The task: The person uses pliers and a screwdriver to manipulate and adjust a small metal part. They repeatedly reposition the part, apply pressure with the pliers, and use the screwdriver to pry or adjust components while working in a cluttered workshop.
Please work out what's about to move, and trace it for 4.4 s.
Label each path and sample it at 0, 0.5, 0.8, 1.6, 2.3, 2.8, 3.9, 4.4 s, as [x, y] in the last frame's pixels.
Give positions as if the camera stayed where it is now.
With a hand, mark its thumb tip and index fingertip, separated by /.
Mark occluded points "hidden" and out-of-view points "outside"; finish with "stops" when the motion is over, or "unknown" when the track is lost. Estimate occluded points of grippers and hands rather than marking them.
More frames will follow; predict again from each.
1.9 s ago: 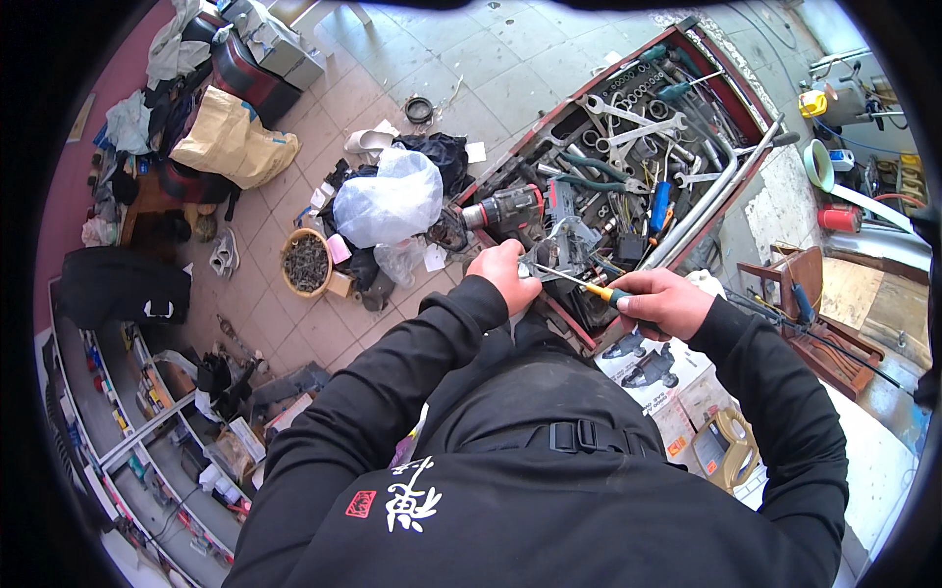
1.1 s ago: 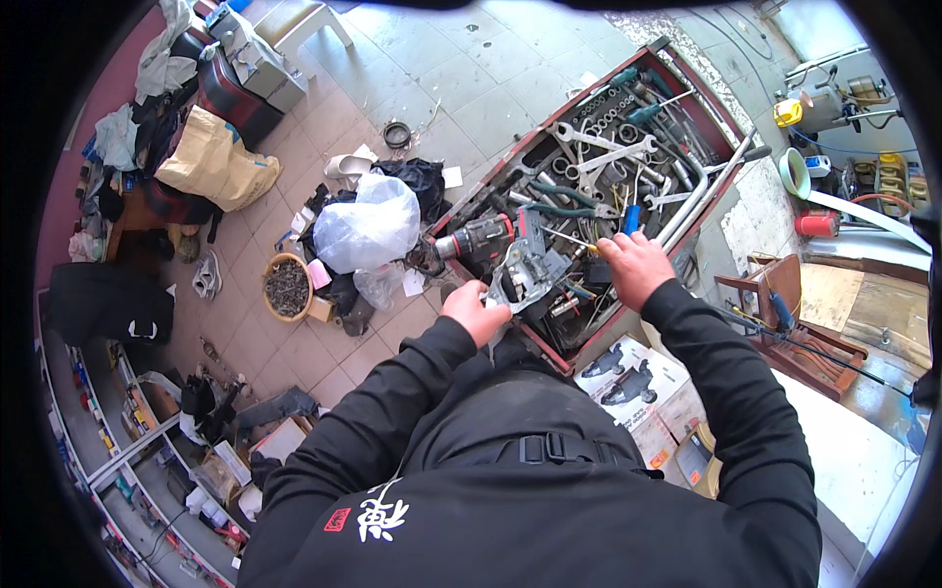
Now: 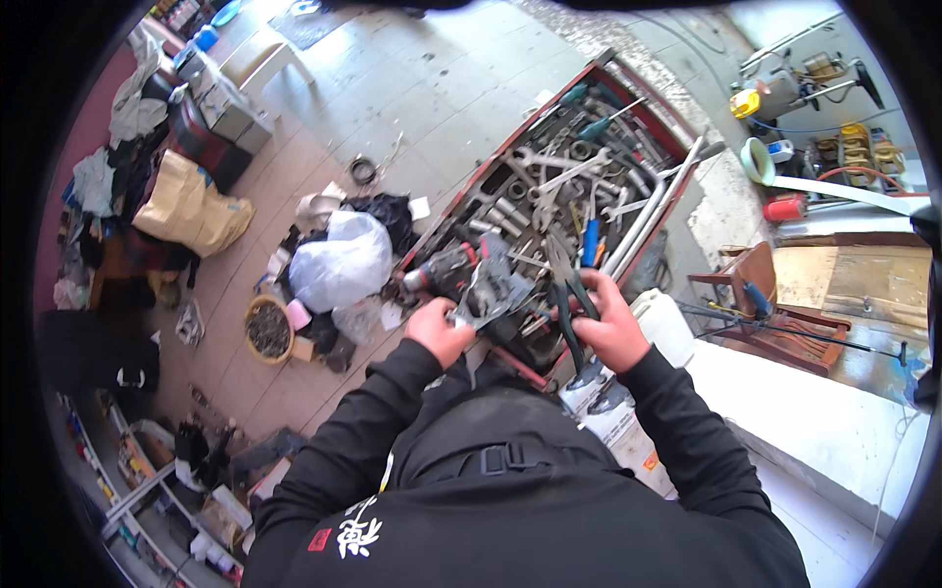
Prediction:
green-handled pliers: [570, 291] [517, 327] [499, 332] [497, 331] [500, 337] [515, 333] stops
gray metal bracket assembly: [480, 304] [472, 317] [469, 313] [471, 314] [475, 310] [474, 326] [485, 339] [490, 339]
left hand: [468, 329]/[453, 312] [467, 336]/[450, 311] [466, 332]/[450, 304] [470, 335]/[460, 319] [466, 331]/[461, 306] [461, 318]/[467, 316] [469, 326]/[472, 324] [472, 326]/[475, 322]
right hand: [577, 324]/[573, 279] [550, 368]/[546, 360] [540, 366]/[530, 359] [539, 362]/[539, 351] [546, 360]/[541, 347] [552, 370]/[538, 360] [567, 360]/[556, 348] [564, 363]/[557, 350]

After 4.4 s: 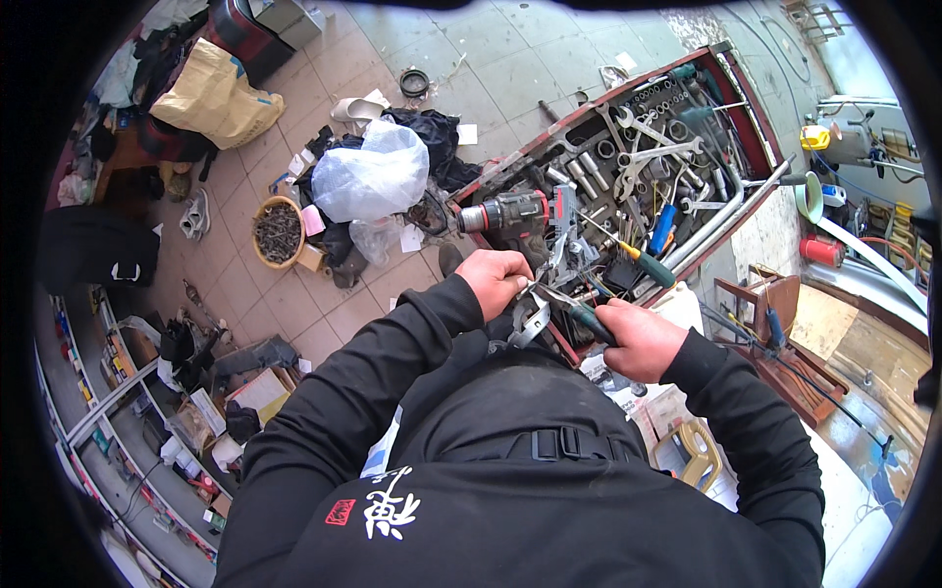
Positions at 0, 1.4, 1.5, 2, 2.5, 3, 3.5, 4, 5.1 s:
gray metal bracket assembly: [536, 301] [533, 294] [533, 295] [533, 294] [525, 293] stops
left hand: [520, 282]/[523, 278] [515, 284]/[519, 288] [514, 285]/[517, 290] [518, 281]/[522, 282] [513, 274]/[516, 278] [510, 274]/[517, 273] [509, 272]/[513, 272] [510, 273]/[515, 271] [517, 256]/[522, 269]
right hand: [612, 350]/[608, 334] [623, 335]/[604, 328] [619, 335]/[603, 325] [613, 338]/[602, 322] [617, 326]/[608, 312] [609, 345]/[593, 333] [594, 356]/[577, 341] [591, 356]/[580, 345] [610, 323]/[607, 310]

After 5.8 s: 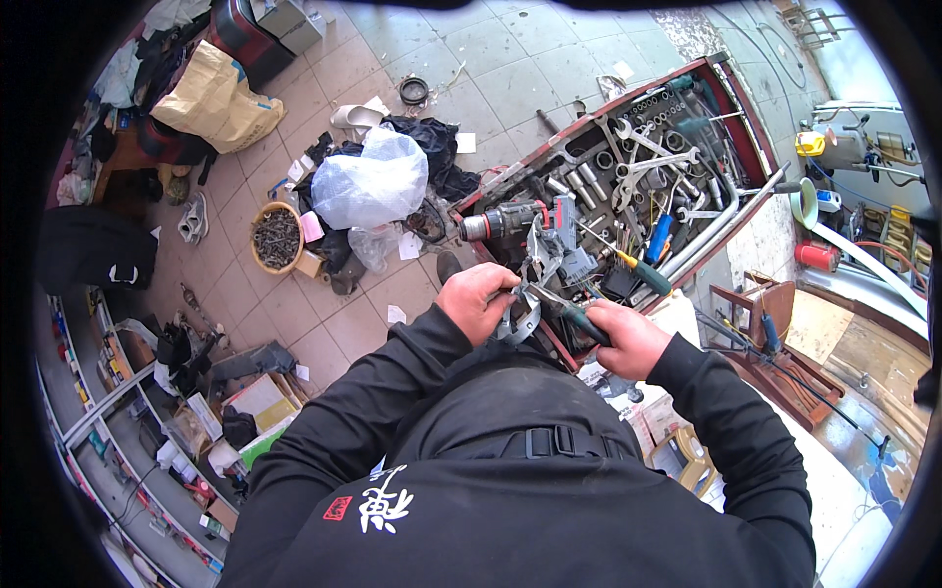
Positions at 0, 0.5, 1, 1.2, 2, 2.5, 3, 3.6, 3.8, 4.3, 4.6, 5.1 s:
left hand: [508, 298]/[512, 283] [506, 293]/[512, 282] [513, 277]/[515, 278] [512, 267]/[513, 264] [511, 305]/[506, 296] [508, 299]/[507, 292] [507, 300]/[506, 294] [510, 279]/[509, 275] [508, 278]/[506, 277] [508, 286]/[509, 282] [514, 278]/[511, 278] [508, 263]/[510, 259]
right hand: [603, 349]/[593, 333] [592, 348]/[587, 330] [601, 336]/[598, 319] [605, 323]/[603, 312] [617, 349]/[599, 338] [615, 344]/[604, 331] [608, 343]/[599, 329] [599, 337]/[594, 322] [597, 339]/[592, 323] [599, 347]/[589, 336] [600, 343]/[593, 327] [615, 324]/[605, 309]

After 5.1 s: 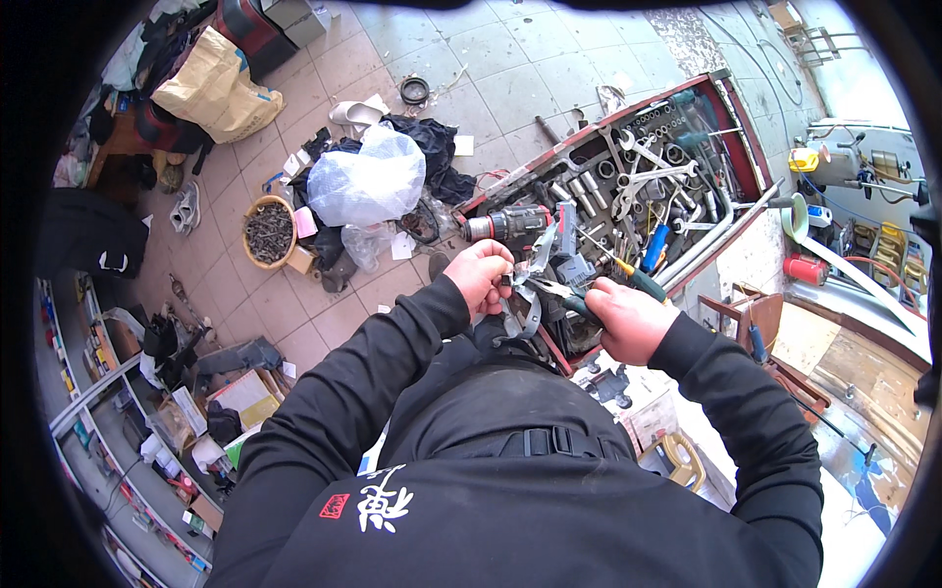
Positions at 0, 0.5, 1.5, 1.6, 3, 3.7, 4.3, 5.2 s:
green and yellow screwdriver: [626, 268] [626, 268] [626, 268] [626, 268] [626, 268] [605, 303] [585, 299] [582, 296]
green-handled pliers: [573, 300] [567, 300] [556, 288] [556, 289] [577, 272] [606, 290] stops
gray metal bracket assembly: [525, 290] [521, 291] [509, 289] [510, 289] [513, 271] [502, 279] stops
left hand: [508, 266]/[510, 262] [504, 264]/[511, 268] [488, 260]/[495, 259] [488, 259]/[496, 260] [488, 253]/[493, 259] stops
right hand: [612, 329]/[602, 315] [607, 324]/[594, 311] [590, 310]/[580, 297] [591, 311]/[582, 296] [573, 278]/[576, 269] [647, 322]/[640, 300] [623, 315]/[615, 297] [621, 296]/[609, 302]

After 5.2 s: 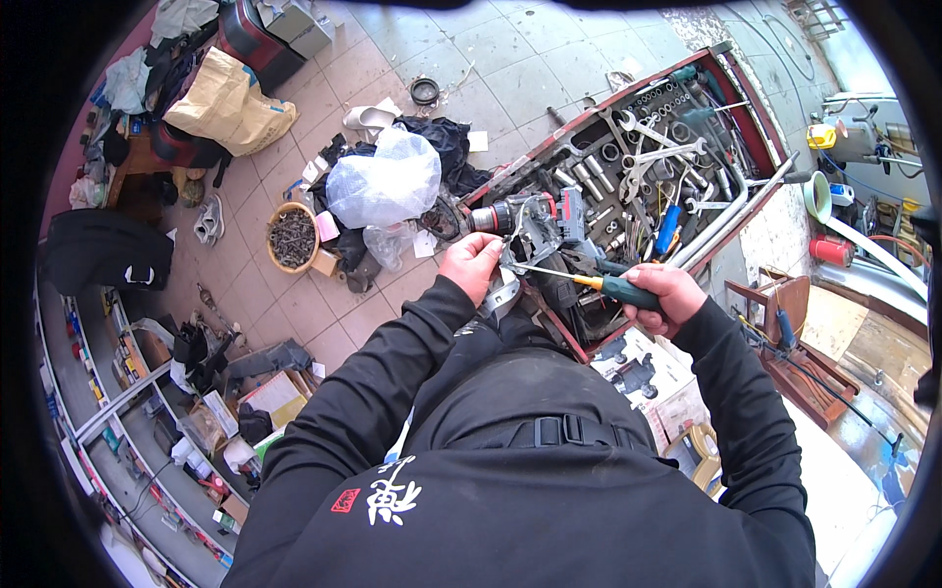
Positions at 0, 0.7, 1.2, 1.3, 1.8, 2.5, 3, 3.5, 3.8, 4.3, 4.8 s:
green and yellow screwdriver: [589, 281] [580, 285] [574, 291] [575, 294] [572, 278] [561, 266] [538, 263] [544, 266] [543, 266] [551, 257] [547, 255]
gray metal bracket assembly: [511, 270] [509, 272] [509, 271] [510, 270] [523, 268] [529, 281] [529, 294] [538, 292] stops
left hand: [497, 242]/[503, 245] [497, 244]/[501, 250] [492, 243]/[498, 246] [490, 244]/[497, 243] [495, 250]/[504, 251] [511, 264]/[515, 270] [517, 282]/[518, 277] [525, 284]/[527, 284] [532, 281]/[533, 283] [527, 281]/[528, 253] [524, 273]/[532, 253]
right hand: [632, 280]/[620, 286] [628, 296]/[626, 283] [624, 323]/[609, 292] [622, 326]/[610, 288] [553, 316]/[562, 305] [530, 295]/[539, 301] [525, 303]/[532, 283] [547, 300]/[553, 282] [548, 293]/[558, 279] [558, 286]/[560, 271] [557, 287]/[555, 268]

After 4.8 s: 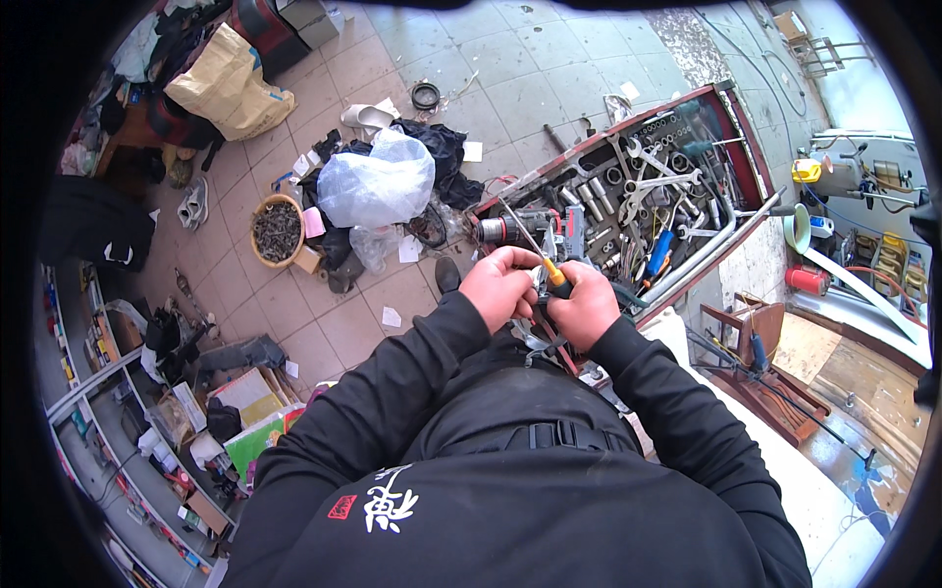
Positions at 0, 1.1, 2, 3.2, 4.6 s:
green and yellow screwdriver: [549, 269] [552, 268] [550, 267] [543, 270] [569, 255]
gray metal bracket assembly: [539, 304] [540, 301] [544, 303] [534, 302] [560, 289]
left hand: [526, 285]/[534, 266] [527, 281]/[524, 299] [535, 275]/[535, 267] [535, 296]/[519, 284] [564, 269]/[546, 262]
right hand: [556, 300]/[554, 282] [558, 301]/[558, 288] [558, 300]/[557, 288] [542, 298]/[550, 282] [567, 285]/[567, 270]

